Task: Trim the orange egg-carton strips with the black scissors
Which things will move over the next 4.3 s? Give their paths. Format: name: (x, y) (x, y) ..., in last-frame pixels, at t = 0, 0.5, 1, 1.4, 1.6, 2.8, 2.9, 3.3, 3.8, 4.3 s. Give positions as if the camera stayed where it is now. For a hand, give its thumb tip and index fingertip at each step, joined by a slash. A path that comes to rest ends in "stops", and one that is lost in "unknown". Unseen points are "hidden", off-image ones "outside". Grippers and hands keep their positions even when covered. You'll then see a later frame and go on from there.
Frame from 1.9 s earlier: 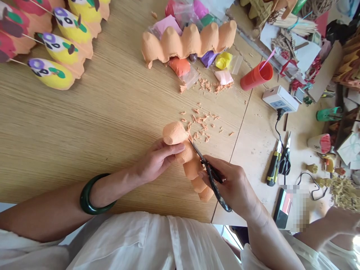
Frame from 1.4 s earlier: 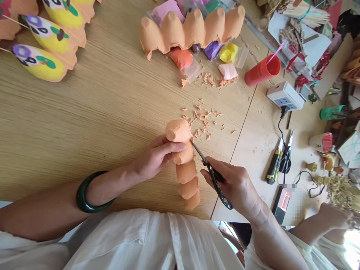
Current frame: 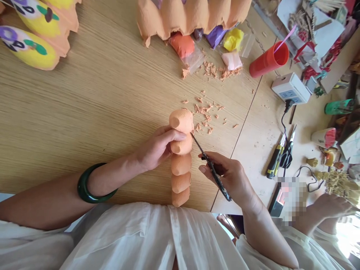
orange egg-carton strip: (181, 158) (179, 158) (177, 158) (180, 157) (180, 158) (170, 168) (170, 167) (171, 166) stops
black loop-handled scissors: (210, 165) (207, 163) (204, 164) (206, 162) (207, 162) (208, 164) (211, 163) (203, 168) stops
right hand: (199, 167)/(200, 164) (201, 164)/(194, 170) (200, 163)/(191, 166) (195, 162)/(201, 154) (193, 166)/(199, 154) (194, 169)/(201, 157) (196, 166)/(203, 156) (190, 169)/(189, 160) (191, 169)/(192, 160) (189, 167)/(189, 162)

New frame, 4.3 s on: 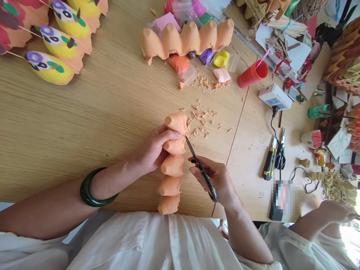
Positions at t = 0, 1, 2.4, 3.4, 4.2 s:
orange egg-carton strip: (172, 165) (176, 164) (178, 172) stops
black loop-handled scissors: (201, 167) (201, 164) (194, 150) stops
left hand: (182, 134)/(178, 133) (183, 131)/(180, 130) (183, 133)/(189, 131) (185, 135)/(191, 134) (187, 138)/(191, 141)
right hand: (188, 168)/(187, 165) (193, 165)/(189, 160) (196, 155)/(190, 143) (197, 152)/(195, 142) (197, 151)/(194, 140)

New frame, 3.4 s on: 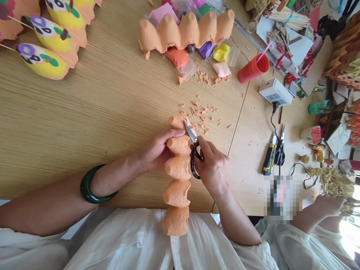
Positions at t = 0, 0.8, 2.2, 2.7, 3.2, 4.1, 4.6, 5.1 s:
orange egg-carton strip: (178, 170) (179, 171) (179, 157) (181, 157) (182, 156) (182, 158) (180, 160) (179, 160)
black loop-handled scissors: (195, 147) (193, 145) (202, 161) (208, 162) stops
left hand: (185, 131)/(190, 130) (186, 134)/(191, 137) (185, 128)/(183, 127) (184, 133)/(185, 119) (184, 133)/(183, 117) (186, 135)/(187, 119) stops
right hand: (197, 148)/(195, 139) (197, 147)/(193, 137) (200, 155)/(191, 165) (208, 151)/(198, 173) (206, 156)/(194, 177) (204, 157)/(202, 181) (207, 152)/(197, 178) (208, 149)/(198, 177)

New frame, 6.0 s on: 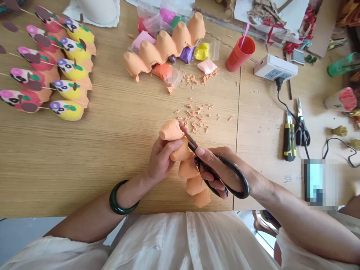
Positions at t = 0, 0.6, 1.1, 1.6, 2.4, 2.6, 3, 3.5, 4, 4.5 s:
orange egg-carton strip: (186, 163) (186, 163) (185, 162) (184, 162) (179, 158) (180, 154) (174, 154) (174, 154) (174, 154) (170, 145)
black loop-handled scissors: (202, 156) (203, 155) (203, 155) (208, 149) (214, 141) (214, 143) (214, 142) (218, 143) (222, 144) (218, 142)
left hand: (180, 140)/(181, 132) (183, 139)/(183, 126) (182, 137)/(182, 127) (180, 136)/(182, 129) (175, 124)/(174, 120) (177, 123)/(173, 122) (171, 123)/(157, 115) unknown
right hand: (188, 152)/(202, 171) (189, 149)/(204, 168) (190, 146)/(199, 167) (197, 138)/(200, 157) (218, 135)/(201, 143) (218, 136)/(205, 143) (215, 135)/(206, 143) unknown

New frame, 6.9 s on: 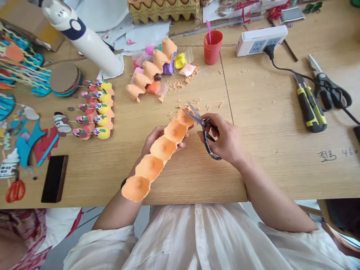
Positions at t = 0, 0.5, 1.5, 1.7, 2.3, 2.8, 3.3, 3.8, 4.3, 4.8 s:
orange egg-carton strip: (161, 151) (162, 155) (147, 159) (148, 160) (144, 169) (139, 170) (142, 166) (152, 154) (157, 151) (157, 153)
black loop-handled scissors: (205, 125) (200, 130) (194, 141) (193, 141) (191, 145) (191, 148) (194, 139) (202, 133) (196, 137) (198, 135)
left hand: (170, 125)/(185, 124) (174, 130)/(186, 134) (172, 138)/(181, 138) (171, 139)/(182, 140) (175, 146)/(183, 148) (173, 147)/(178, 155) (169, 142)/(177, 146) (162, 121)/(168, 129) (158, 119)/(164, 121) (161, 115)/(169, 123)
right hand: (199, 133)/(199, 122) (204, 133)/(194, 124) (198, 141)/(191, 133) (198, 141)/(191, 135) (187, 154)/(188, 140) (187, 156)/(188, 142) (188, 148)/(189, 135) (192, 129)/(195, 138) (187, 132)/(188, 142) (190, 131)/(186, 139)

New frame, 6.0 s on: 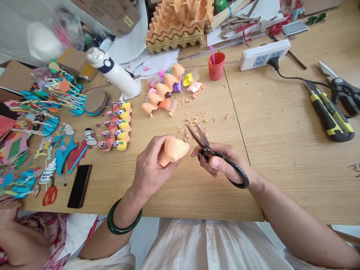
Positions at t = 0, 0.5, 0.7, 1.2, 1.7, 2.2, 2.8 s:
black loop-handled scissors: (209, 153) (204, 164) (203, 165) (200, 164) (199, 167) (198, 169) (198, 170)
left hand: (174, 152)/(174, 141) (168, 151)/(174, 139) (171, 150)/(174, 129) (181, 153)/(180, 133) (183, 155)/(184, 138) (183, 154)/(186, 138) (189, 159)/(188, 138)
right hand: (206, 162)/(194, 161) (199, 184)/(191, 173) (196, 184)/(190, 172) (189, 182)/(190, 157) (189, 186)/(188, 161) (189, 197)/(187, 165) (189, 193)/(188, 167)

